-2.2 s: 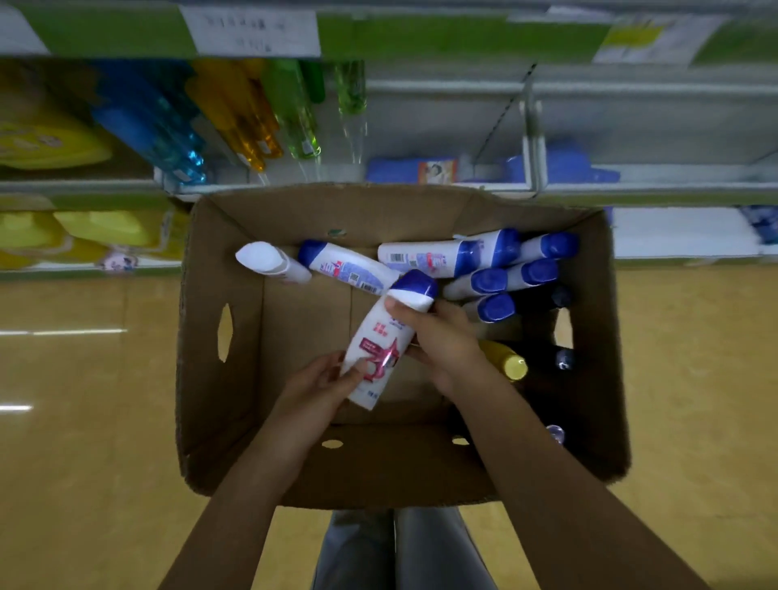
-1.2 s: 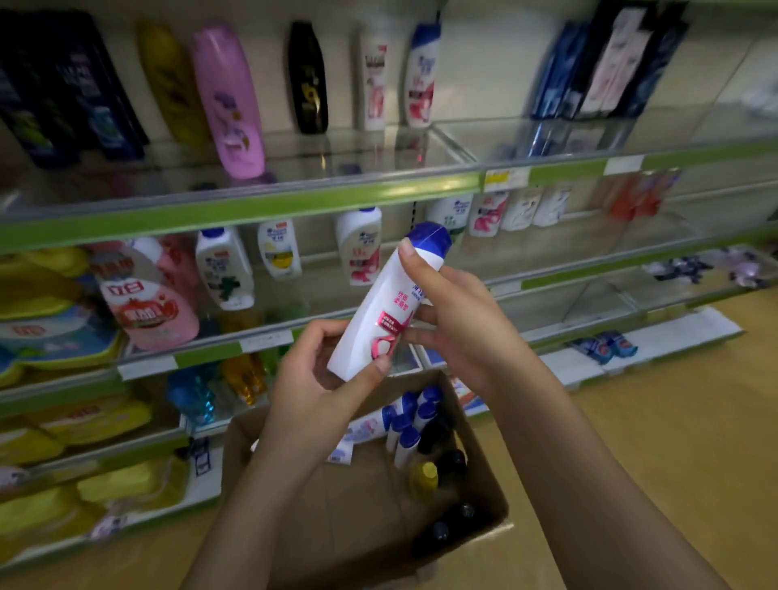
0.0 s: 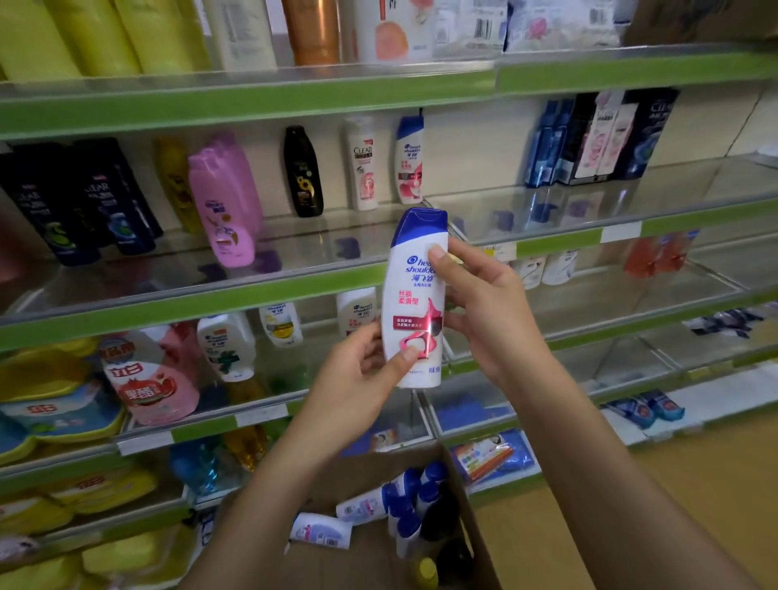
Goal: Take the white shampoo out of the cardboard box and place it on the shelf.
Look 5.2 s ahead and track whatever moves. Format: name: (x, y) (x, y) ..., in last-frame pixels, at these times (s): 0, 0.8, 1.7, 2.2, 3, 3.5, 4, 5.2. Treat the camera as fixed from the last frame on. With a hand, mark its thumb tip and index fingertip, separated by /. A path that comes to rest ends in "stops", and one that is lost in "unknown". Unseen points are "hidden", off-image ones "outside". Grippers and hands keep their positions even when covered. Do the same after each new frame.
white Head & Shoulders bottle with blue cap: (415, 298) (484, 180) (463, 160) (458, 154) stops
left hand: (422, 345)/(416, 320) (485, 212)/(476, 202) (465, 187)/(456, 181) (460, 181)/(449, 177) (455, 180)/(434, 177) (439, 203)/(428, 200) (351, 337)/(342, 329) outside
right hand: (431, 255)/(424, 242) (493, 165)/(488, 154) (471, 148)/(465, 140) (464, 142)/(465, 131) (470, 152)/(480, 147) (460, 184)/(467, 173) (384, 302)/(390, 286) (281, 543)/(289, 526)

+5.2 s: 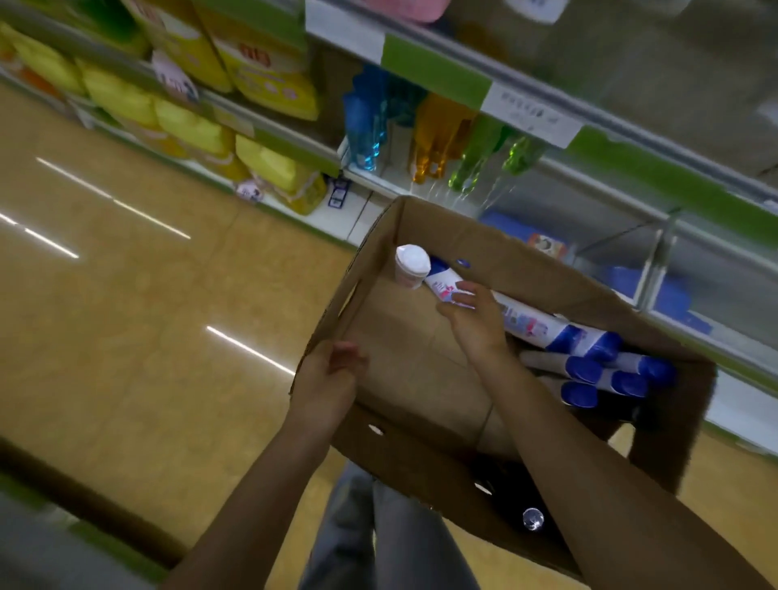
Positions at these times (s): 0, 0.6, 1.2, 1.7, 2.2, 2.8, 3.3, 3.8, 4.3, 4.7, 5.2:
white Clear shampoo bottle: (411, 266) (418, 270) (460, 283) outside hidden hidden hidden hidden hidden hidden hidden
left hand: (363, 353)/(366, 346) (360, 360)/(364, 353) (424, 340)/(375, 287) unknown
right hand: (438, 300)/(451, 286) (410, 267)/(425, 252) (505, 253)/(494, 259) unknown

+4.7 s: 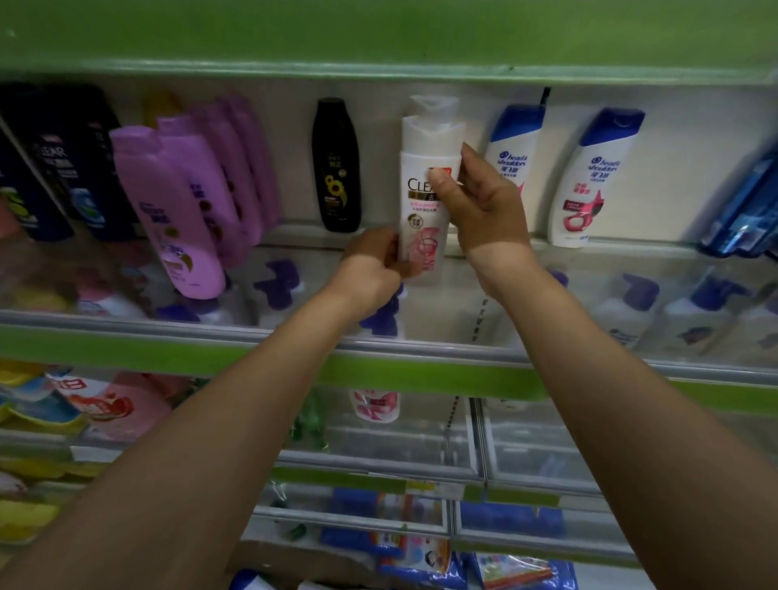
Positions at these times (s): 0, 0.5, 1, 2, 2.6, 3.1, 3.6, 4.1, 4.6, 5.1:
white Head & Shoulders bottle with blue cap: (250, 582) (250, 582) (250, 582) (250, 582) (250, 582) (250, 582) (250, 582) outside outside outside
left hand: (416, 269)/(416, 247) (425, 252)/(421, 230) (422, 275)/(399, 227) outside outside outside outside outside outside outside
right hand: (434, 177)/(432, 157) (436, 172)/(439, 148) (430, 182)/(467, 163) (156, 589)/(207, 517) outside outside outside outside outside outside

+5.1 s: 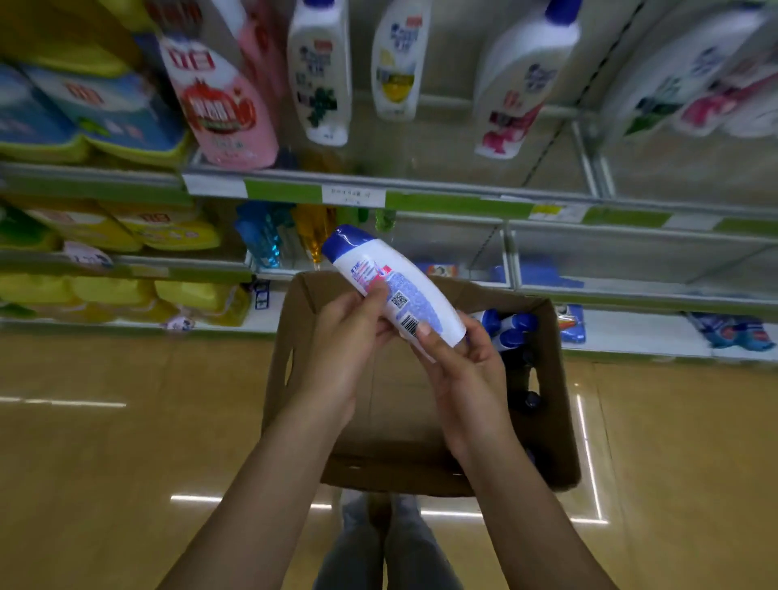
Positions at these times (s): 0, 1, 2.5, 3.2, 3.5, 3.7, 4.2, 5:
white Head & Shoulders bottle with blue cap: (395, 290) (503, 250) outside outside outside outside outside outside
left hand: (387, 282)/(400, 289) (556, 171)/(537, 210) outside outside outside outside outside outside
right hand: (421, 332)/(432, 311) (543, 85)/(521, 59) outside outside outside outside outside outside

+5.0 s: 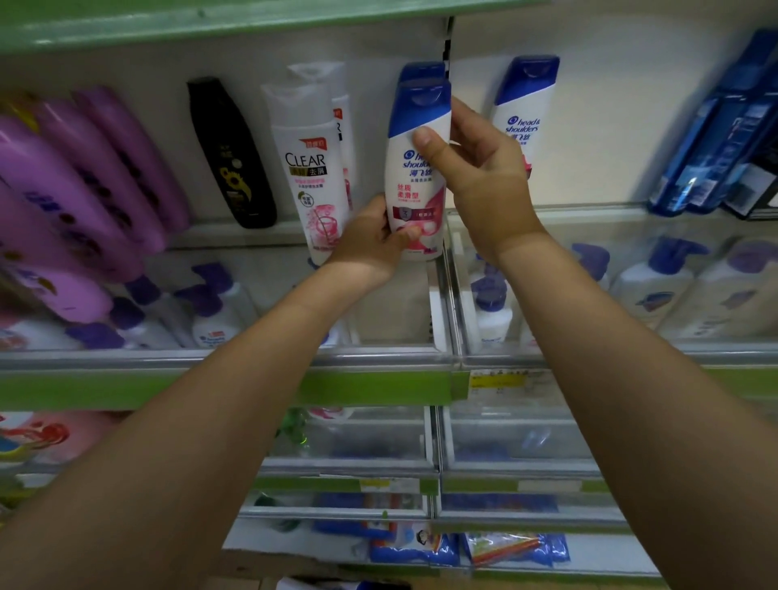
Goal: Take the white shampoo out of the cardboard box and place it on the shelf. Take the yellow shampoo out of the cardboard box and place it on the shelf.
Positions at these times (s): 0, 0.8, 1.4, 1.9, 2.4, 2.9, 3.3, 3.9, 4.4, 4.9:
white Head & Shoulders bottle with blue cap: (417, 169) (427, 176) (425, 201) stops
left hand: (421, 223)/(411, 203) (405, 258)/(374, 220) (158, 457)/(169, 400) outside outside outside outside outside outside outside
right hand: (427, 145)/(433, 114) (421, 152)/(475, 117) (243, 356)/(339, 278) outside outside outside outside outside outside outside

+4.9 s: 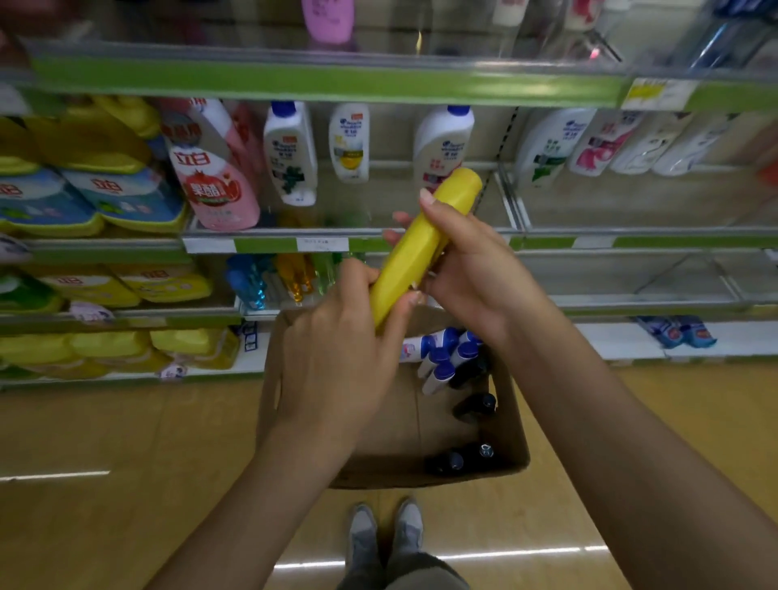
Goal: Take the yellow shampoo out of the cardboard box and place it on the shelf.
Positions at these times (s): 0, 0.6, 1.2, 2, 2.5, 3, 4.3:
yellow Rejoice shampoo bottle: (421, 247) (422, 150) (316, 17) outside outside outside outside
left hand: (419, 293)/(383, 286) (405, 210)/(431, 194) (309, 117)/(321, 82) outside outside outside outside
right hand: (419, 200)/(410, 205) (437, 73)/(404, 88) outside outside outside outside outside

